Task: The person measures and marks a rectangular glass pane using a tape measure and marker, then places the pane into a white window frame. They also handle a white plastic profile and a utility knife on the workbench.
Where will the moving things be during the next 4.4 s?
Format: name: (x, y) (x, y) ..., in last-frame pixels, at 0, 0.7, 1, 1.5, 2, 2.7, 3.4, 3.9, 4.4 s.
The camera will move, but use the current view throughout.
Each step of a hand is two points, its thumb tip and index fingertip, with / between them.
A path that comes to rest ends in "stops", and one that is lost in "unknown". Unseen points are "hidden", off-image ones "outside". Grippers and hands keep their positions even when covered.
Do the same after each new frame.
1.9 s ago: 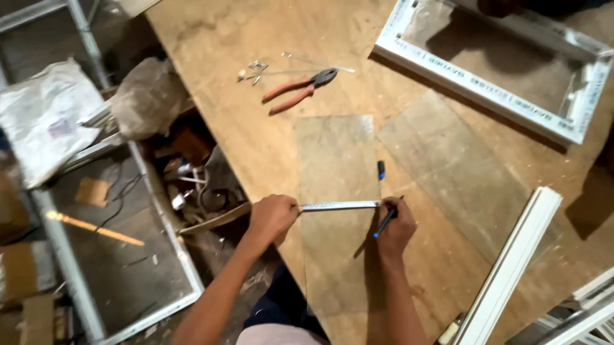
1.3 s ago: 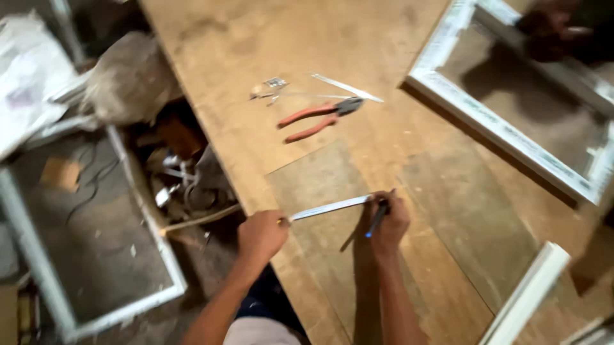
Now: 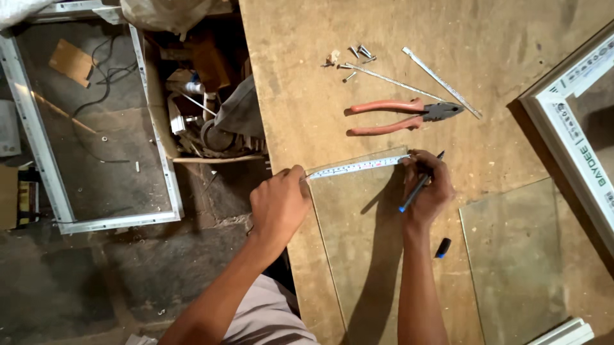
yellow tape measure with strap: (350, 168) (350, 166) (350, 166) (351, 164) (350, 164) (354, 160) (334, 292) outside outside
black marker with blue end: (418, 187) (419, 185) (418, 184) (417, 181) (417, 180) (417, 174) (388, 333) outside outside
left hand: (301, 183)/(299, 179) (310, 180)/(299, 184) (310, 180)/(298, 184) (310, 180)/(299, 184) (311, 179)/(299, 183) (313, 176)/(302, 178) (361, 293)/(340, 264) outside outside
right hand: (411, 162)/(418, 157) (408, 158)/(417, 153) (407, 158)/(416, 153) (407, 158)/(414, 151) (408, 157)/(413, 150) (411, 154)/(417, 146) outside/(417, 316) outside outside

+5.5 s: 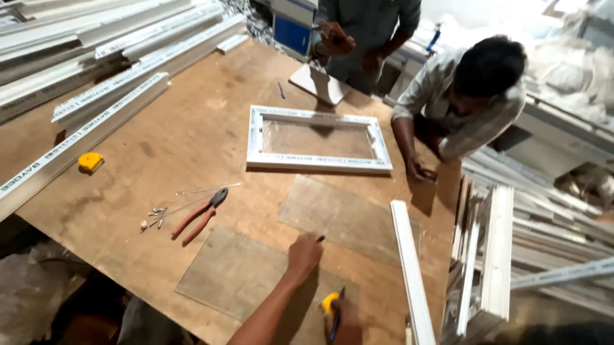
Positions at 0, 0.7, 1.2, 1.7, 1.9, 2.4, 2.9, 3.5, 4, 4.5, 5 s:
yellow tape measure with strap: (332, 303) (270, 210) stops
black marker with blue end: (337, 316) (317, 288) (333, 284) (338, 295) (336, 285) (383, 265) stops
black and blue marker cap: (319, 239) (257, 288) (279, 293) (301, 315) (303, 310) (378, 249) stops
rectangular glass pane: (264, 283) (264, 283) (264, 283) (264, 283) (264, 283) (273, 281) (287, 292) (282, 278) stops
white plastic profile: (413, 278) (413, 278) (413, 278) (413, 278) (413, 278) (416, 273) (417, 263) (274, 299) (286, 306) (274, 293) (271, 285)
left hand: (319, 246)/(312, 244) (251, 298)/(256, 287) (275, 298)/(282, 287) (302, 314)/(304, 308) (309, 309)/(304, 298) (274, 299)/(246, 267) (271, 306)/(250, 266) (257, 285)/(244, 271) (264, 286)/(237, 263) stops
right hand: (325, 295)/(332, 280) (305, 291)/(294, 288) (315, 287)/(305, 284) (327, 294)/(310, 291) (319, 287)/(306, 288) (410, 289)/(430, 284) (373, 315)/(387, 303) (300, 339)/(300, 324) outside outside outside

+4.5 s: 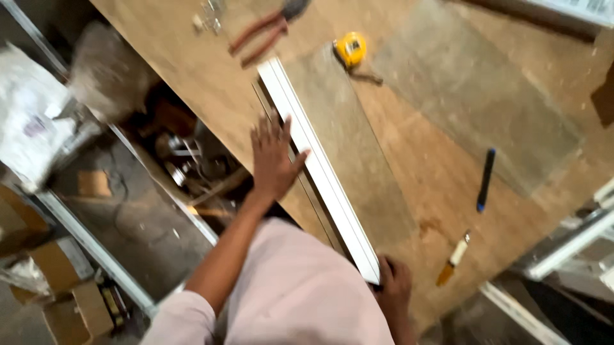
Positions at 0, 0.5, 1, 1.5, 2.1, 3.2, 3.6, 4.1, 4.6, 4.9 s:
white plastic profile: (319, 171) (316, 163) (320, 169) (321, 165) (324, 161) (324, 166) (326, 162) (326, 159) (322, 160) (330, 154)
left hand: (310, 151)/(288, 116) (310, 149)/(286, 113) (308, 146)/(289, 113) (309, 145)/(290, 111) (310, 144)/(291, 111) (337, 195)/(309, 135) stops
right hand: (367, 278)/(382, 258) (365, 273)/(377, 253) (360, 274)/(373, 252) (359, 275)/(372, 251) (355, 273)/(370, 251) (354, 273)/(370, 249) (353, 270)/(370, 248) (353, 270)/(370, 248) (355, 268)/(370, 246) (426, 259)/(441, 254)

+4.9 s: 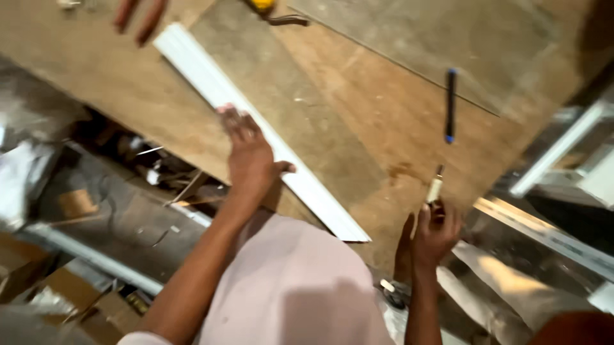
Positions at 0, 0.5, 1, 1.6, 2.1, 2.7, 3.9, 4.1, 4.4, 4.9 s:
white plastic profile: (261, 137) (267, 136) (267, 133) (262, 130) (275, 134) (277, 135) (277, 137) (279, 139) (278, 136) (264, 115)
glass cutter with cream and amber handle: (435, 194) (421, 205) (380, 222) (365, 227) (267, 123) (187, 47) (185, 48) (204, 67) (257, 122) (336, 186)
left hand: (299, 168)/(244, 113) (304, 168)/(248, 117) (305, 167)/(249, 113) (304, 165)/(249, 113) (288, 147)/(246, 106) (291, 152)/(249, 111) (278, 144)/(248, 110) (283, 149)/(251, 114) (280, 140)/(254, 109) (302, 147)/(244, 97)
right hand: (416, 209)/(430, 201) (426, 221)/(428, 194) (379, 224)/(377, 210) (363, 229)/(359, 211) (273, 126)/(271, 111) (197, 52)/(194, 37) (193, 51)/(188, 37) (212, 67)/(206, 54) (267, 123)/(261, 108) (338, 185)/(331, 172)

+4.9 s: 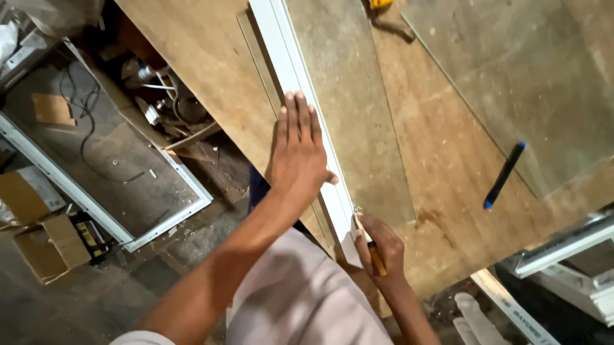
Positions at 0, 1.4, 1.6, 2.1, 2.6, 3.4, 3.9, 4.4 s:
rectangular glass pane: (334, 110) (334, 110) (334, 110) (335, 153) (301, 207) (280, 210) (269, 212) (268, 213)
white plastic profile: (309, 125) (358, 165) (355, 166) (442, 233) (452, 230) (440, 222) stops
glass cutter with cream and amber handle: (369, 241) (406, 294) (408, 292) outside outside (227, 262) (261, 245) (262, 251)
left hand: (341, 179)/(307, 105) (384, 204)/(358, 139) (376, 193)/(343, 145) (351, 176)/(328, 125) (314, 228)/(289, 185) (200, 172)/(215, 179) (184, 171)/(197, 180) (186, 170)/(198, 180)
right hand: (361, 232)/(359, 216) (385, 275)/(396, 261) (392, 270)/(404, 265) (446, 308)/(465, 308) (445, 314)/(456, 314) (254, 252)/(244, 245) (281, 242)/(270, 236) (280, 245)/(271, 235)

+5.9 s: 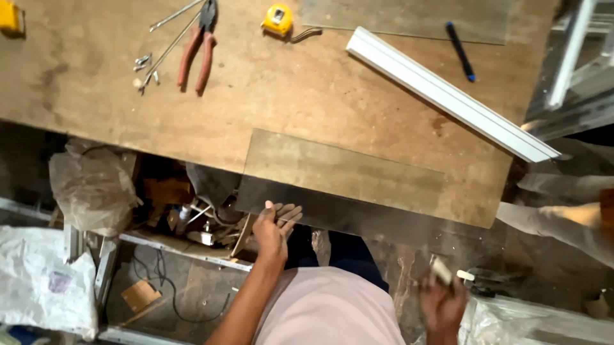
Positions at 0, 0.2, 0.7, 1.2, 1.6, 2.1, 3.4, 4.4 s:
rectangular glass pane: (341, 192) (338, 189) (340, 184) (351, 187) (354, 184) (361, 161) (351, 175) (367, 180)
glass cutter with cream and amber handle: (443, 272) (450, 173) (463, 101) stops
narrow glass strip: hidden hidden hidden hidden hidden (360, 242) (67, 80) (124, 64)
left hand: (268, 204)/(281, 206) (268, 204)/(282, 206) (288, 197)/(291, 203) (375, 171)/(397, 146) (379, 169)/(400, 146) (377, 171)/(397, 145) (83, 164)/(94, 158) (278, 179)/(280, 181)
right hand: (457, 273)/(440, 268) (470, 180)/(455, 180) (398, 238)/(395, 236) (379, 221)/(368, 216) (376, 220)/(366, 215) (386, 254)/(383, 252) (346, 171)/(377, 168) (413, 198)/(402, 201)

